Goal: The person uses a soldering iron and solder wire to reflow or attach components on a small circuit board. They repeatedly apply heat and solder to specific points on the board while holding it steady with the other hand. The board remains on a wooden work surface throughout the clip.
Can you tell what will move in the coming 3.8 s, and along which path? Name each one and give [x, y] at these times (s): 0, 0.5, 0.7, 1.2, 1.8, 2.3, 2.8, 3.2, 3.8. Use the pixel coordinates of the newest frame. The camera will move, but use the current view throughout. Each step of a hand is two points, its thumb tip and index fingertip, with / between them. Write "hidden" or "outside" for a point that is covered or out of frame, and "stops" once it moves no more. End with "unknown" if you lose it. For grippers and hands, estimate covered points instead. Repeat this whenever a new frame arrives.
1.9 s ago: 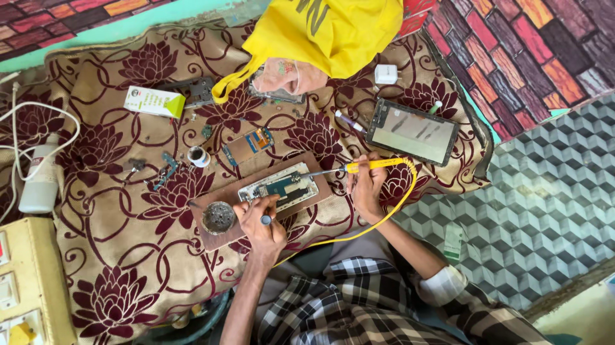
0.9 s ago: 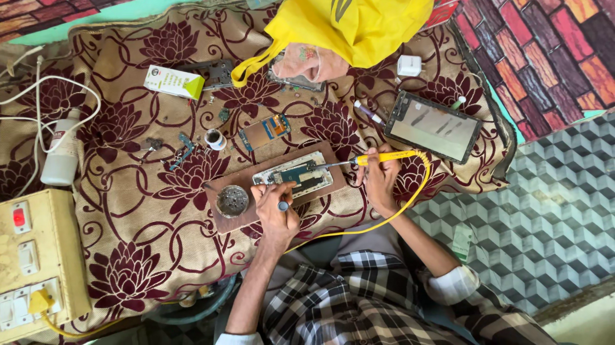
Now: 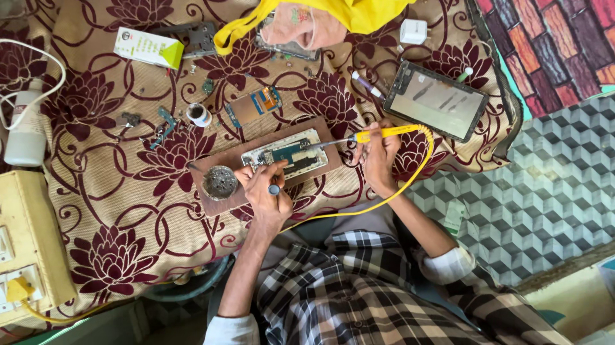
small screwdriver with blue-grey cap: [274, 189] [274, 189] [275, 189] [277, 190] [279, 189] [283, 186] [275, 191] [273, 191] [258, 200]
left hand: [277, 179]/[283, 162] [275, 178]/[284, 160] [274, 176]/[284, 161] [277, 176]/[285, 164] [277, 179]/[285, 161] [280, 184]/[287, 163] [279, 182]/[285, 164] [277, 179]/[282, 167] [267, 185]/[269, 177]
right hand: [374, 124]/[368, 133] [385, 125]/[378, 134] [381, 126]/[375, 136] [379, 126]/[373, 135] [380, 126]/[372, 134] [385, 127]/[373, 136] [388, 129]/[375, 132] [390, 131]/[379, 125] [382, 128]/[375, 129]

